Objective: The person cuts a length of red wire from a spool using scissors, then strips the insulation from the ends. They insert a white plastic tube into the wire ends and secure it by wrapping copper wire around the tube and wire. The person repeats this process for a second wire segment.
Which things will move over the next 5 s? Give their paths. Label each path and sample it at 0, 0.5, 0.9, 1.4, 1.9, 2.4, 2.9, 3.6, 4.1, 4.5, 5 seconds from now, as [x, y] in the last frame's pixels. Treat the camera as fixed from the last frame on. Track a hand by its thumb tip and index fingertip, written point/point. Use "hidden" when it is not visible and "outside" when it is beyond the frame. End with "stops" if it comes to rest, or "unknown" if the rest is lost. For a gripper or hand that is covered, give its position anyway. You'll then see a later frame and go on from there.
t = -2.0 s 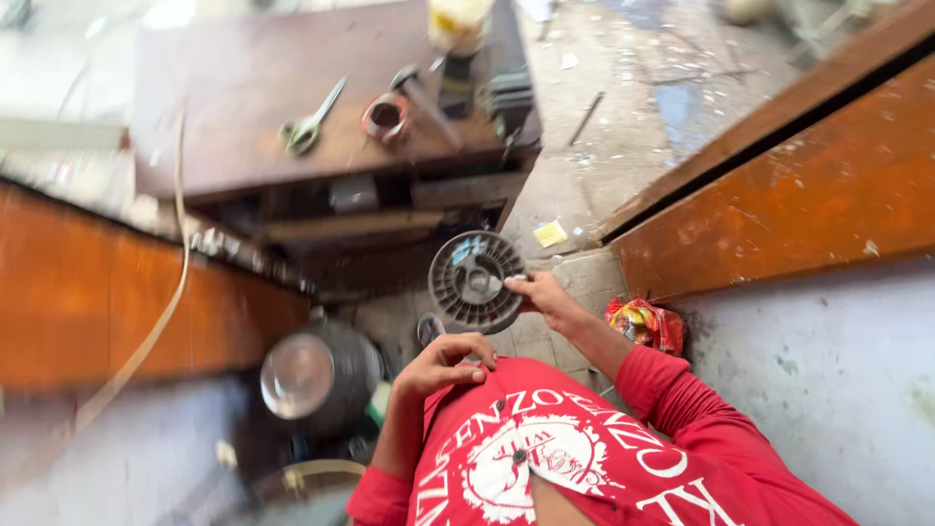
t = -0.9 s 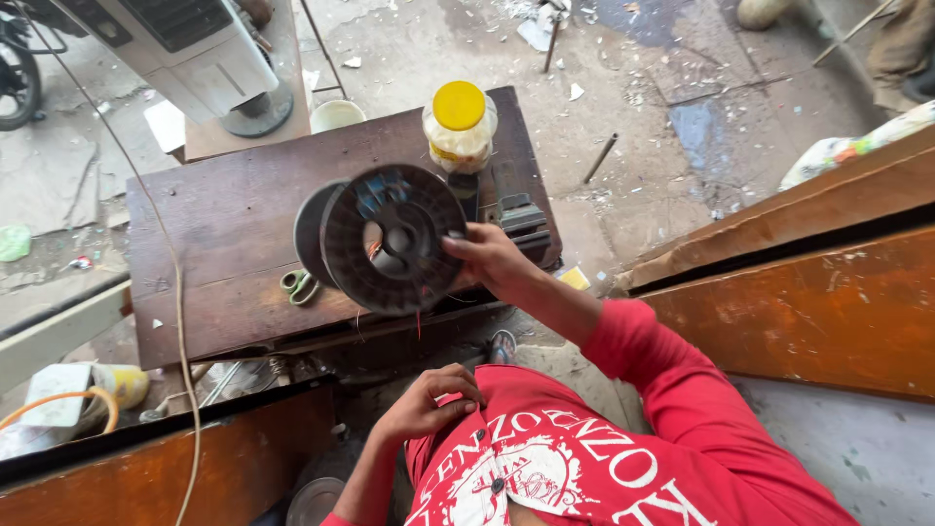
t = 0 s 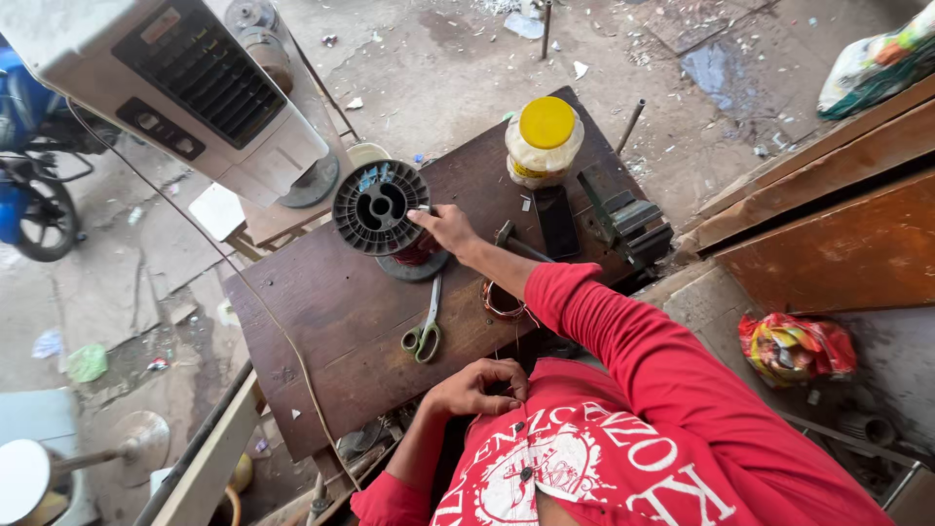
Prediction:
spool of red wire: [390, 218] [406, 221] [407, 222] [408, 224] [406, 227] [405, 229] [405, 231] [405, 230] [422, 244] [401, 258] [401, 258]
length of twisted red wire: hidden hidden hidden hidden hidden hidden hidden hidden hidden [470, 280] [415, 295]
left hand: [516, 412]/[518, 404] [525, 398]/[520, 398] [526, 403]/[521, 401] [518, 411]/[528, 402] [519, 406]/[519, 400] [523, 397]/[515, 402] [526, 403]/[518, 403] [511, 416]/[515, 407] [501, 387]/[507, 376] [420, 337]/[417, 331] [418, 353]/[416, 346]
right hand: [414, 216]/[417, 228] [430, 216]/[431, 226] [432, 217]/[433, 226] [432, 219]/[434, 227] [430, 221]/[432, 229] [429, 224]/[432, 233] [428, 225]/[431, 234] [427, 226]/[431, 236] [438, 235]/[443, 239] [477, 292]/[487, 269] [403, 184]/[402, 182]

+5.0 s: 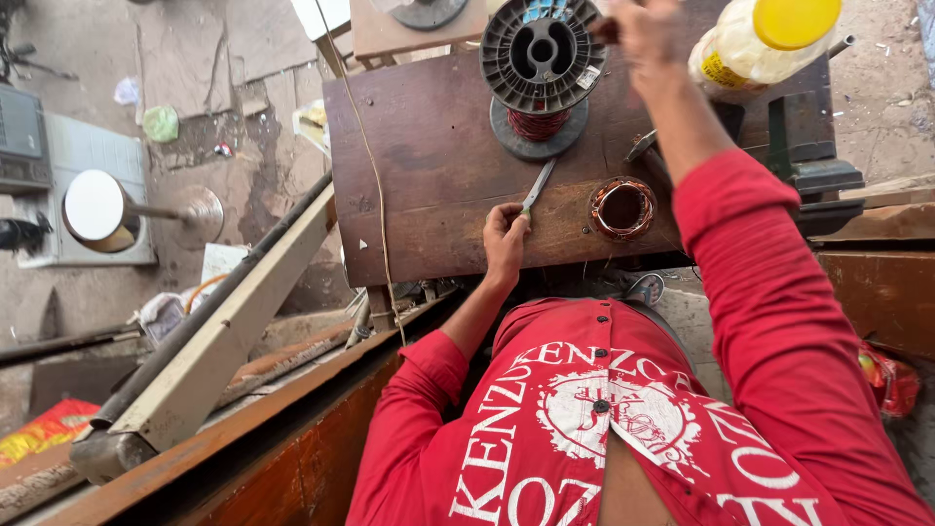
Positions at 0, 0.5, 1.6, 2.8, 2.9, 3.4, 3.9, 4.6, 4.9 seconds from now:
green-handled scissors: [532, 197] [523, 221] [523, 221] [518, 245] [511, 257] [568, 335] [570, 313] [568, 291] [559, 262]
length of twisted red wire: [555, 154] [485, 156] [475, 275] [452, 234] [454, 231] [478, 230] [510, 211] [486, 216] [476, 213]
left hand: [523, 215]/[521, 207] [539, 235]/[518, 198] [461, 358]/[472, 348] [417, 304]/[426, 282] [422, 304]/[426, 279] [478, 268]/[475, 255] [493, 235]/[481, 225] [509, 232]/[500, 223] [509, 206]/[500, 198]
right hand: outside [529, 167]/[512, 155] [549, 256]/[542, 247] [508, 246]/[513, 239] [511, 273]/[507, 256] [587, 358]/[560, 331] [577, 324]/[550, 311] [573, 295]/[562, 295] [569, 263]/[559, 270]

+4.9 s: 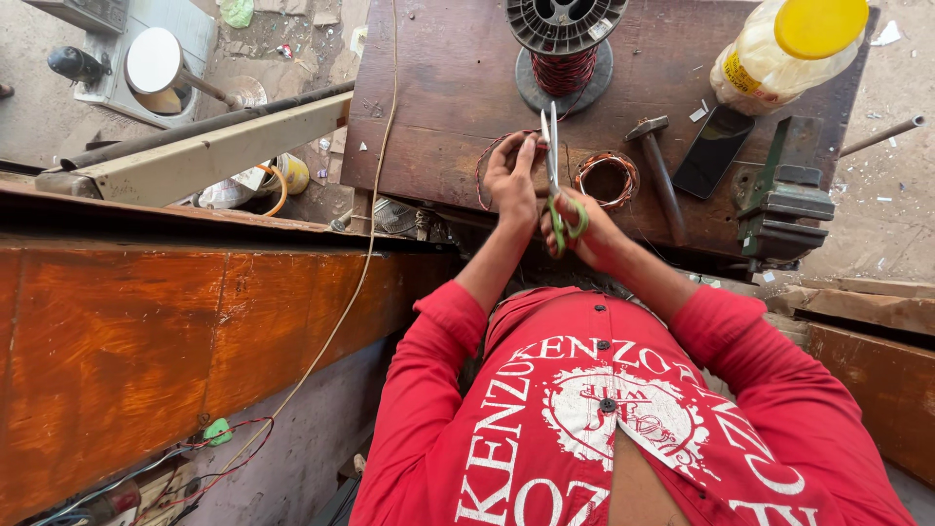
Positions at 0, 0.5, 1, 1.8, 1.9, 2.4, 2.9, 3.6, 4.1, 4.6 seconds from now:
green-handled scissors: [555, 190] [591, 162] [536, 277] [472, 313] [473, 310] [484, 289] [474, 296] [473, 297] [495, 278] [607, 191]
length of twisted red wire: [494, 142] [485, 139] [423, 231] [422, 305] [422, 300] [427, 271] [422, 297] [425, 288] [442, 255] [470, 214]
left hand: [526, 143]/[520, 135] [519, 152]/[519, 136] [449, 282]/[437, 262] [428, 384]/[421, 370] [432, 351]/[416, 336] [459, 265]/[464, 263] [461, 273]/[465, 272] [460, 276]/[463, 274] [465, 250]/[463, 252] [458, 249]/[459, 249]
right hand: [564, 194]/[554, 208] [589, 178]/[575, 172] [548, 287]/[539, 290] [478, 332]/[477, 310] [481, 331]/[477, 306] [489, 312]/[488, 288] [480, 315]/[476, 292] [487, 317]/[479, 297] [501, 303]/[493, 280] [595, 204]/[610, 208]

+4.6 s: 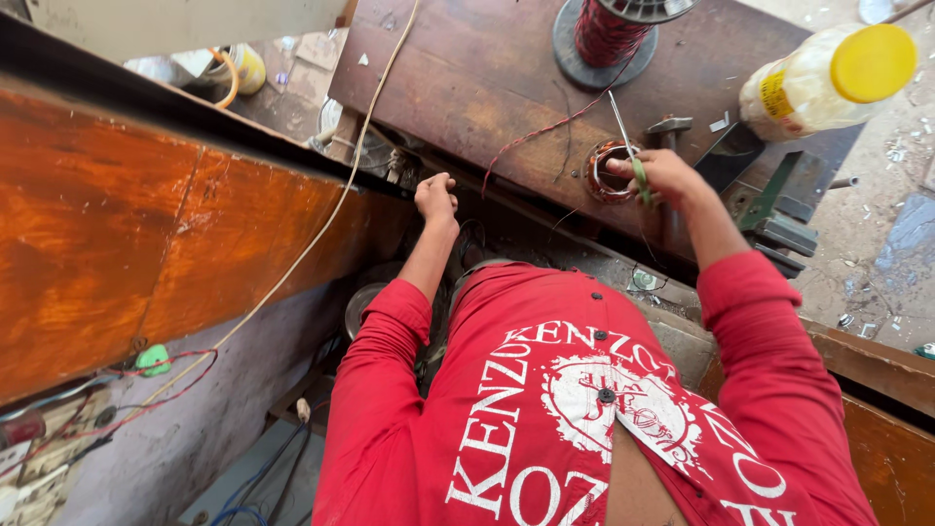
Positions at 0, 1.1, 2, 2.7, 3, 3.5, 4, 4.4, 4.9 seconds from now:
green-handled scissors: [630, 152] [662, 118] [655, 95] [665, 101] [658, 109] [608, 149] [601, 127] [529, 99] [515, 118]
length of twisted red wire: [533, 134] [533, 134] [496, 168] [575, 212] [526, 198] [468, 121] [510, 44] [511, 63] [511, 63]
left hand: [445, 174]/[444, 175] [601, 133]/[578, 98] [506, 163]/[522, 159] [559, 217]/[570, 216] [504, 195]/[517, 192] [465, 75]/[481, 81] outside [472, 38]/[461, 31] [414, 143]/[412, 136]
right hand: [612, 163]/[619, 173] [646, 131]/[643, 127] [640, 115]/[652, 108] [650, 127]/[667, 117] [651, 140]/[661, 114] [589, 173]/[594, 144] [569, 152]/[595, 127] [530, 128]/[549, 100] [563, 82]/[573, 84]

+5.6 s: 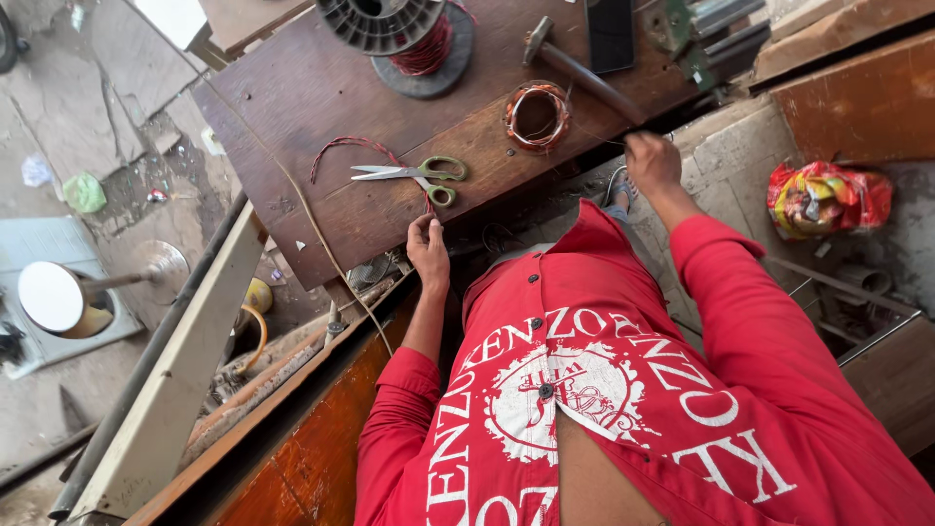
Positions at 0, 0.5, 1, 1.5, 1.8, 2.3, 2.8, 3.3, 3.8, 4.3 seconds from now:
green-handled scissors: [416, 174] [416, 174] [416, 174] [416, 174] [416, 174] [416, 174] [416, 174] [416, 174] [370, 139] [370, 151]
long white plastic tube: hidden hidden hidden hidden hidden [594, 170] [567, 200] [518, 217] [496, 237] [470, 243]
wooden drawer: hidden [690, 111] [665, 133] [583, 154] stops
left hand: [433, 221]/[433, 216] [494, 205]/[495, 203] [504, 222]/[503, 220] [504, 289]/[504, 288] [515, 303]/[513, 300] [590, 215]/[580, 209] [552, 194]/[558, 198] [489, 215]/[496, 217] [460, 238]/[469, 232] [434, 238]/[447, 235]
right hand: [627, 147]/[627, 139] [624, 150]/[641, 120] [632, 145]/[643, 141] [592, 129]/[589, 97] [597, 158]/[586, 109] [608, 187]/[606, 185] [620, 181]/[618, 176] [566, 188]/[565, 181] [383, 172]/[366, 138] [374, 183]/[354, 134]

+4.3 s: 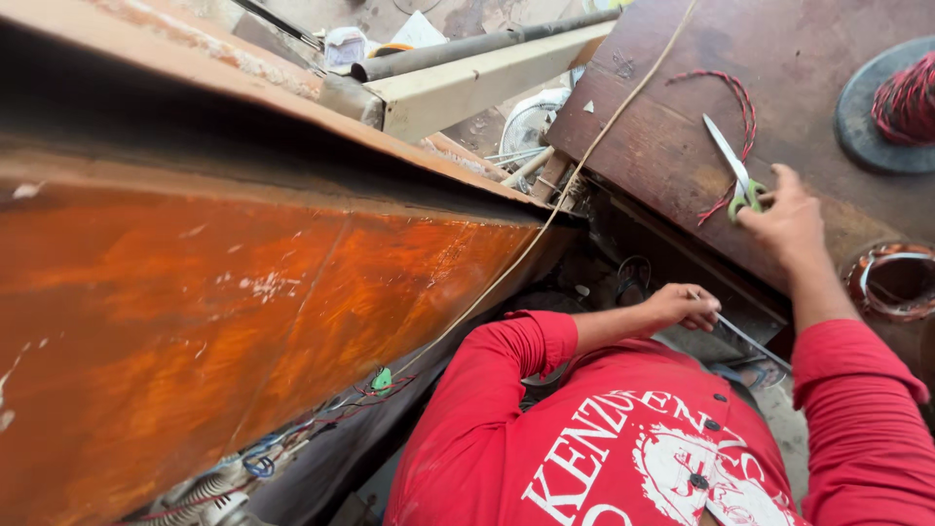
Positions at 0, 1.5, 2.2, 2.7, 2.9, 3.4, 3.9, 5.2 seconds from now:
green-handled scissors: [741, 178] [812, 441] [855, 430] [834, 432] [827, 449] [839, 418] [818, 429] [832, 423]
long white plastic tube: [745, 338] [872, 416] [873, 406] [874, 390] [870, 383] [874, 382] [858, 397] [859, 394]
left hand: [724, 302]/[727, 308] [811, 389]/[811, 381] [821, 369]/[831, 367] [812, 349]/[818, 349] [805, 334]/[810, 344] [800, 371]/[794, 373] [799, 386]/[808, 379] [816, 370]/[808, 373]
right hand: [740, 213]/[780, 165] [823, 467]/[813, 433] [893, 469]/[849, 421] [856, 465]/[832, 419] [852, 478]/[824, 440] [819, 450]/[851, 425] [823, 457]/[820, 419] [817, 457]/[836, 431]

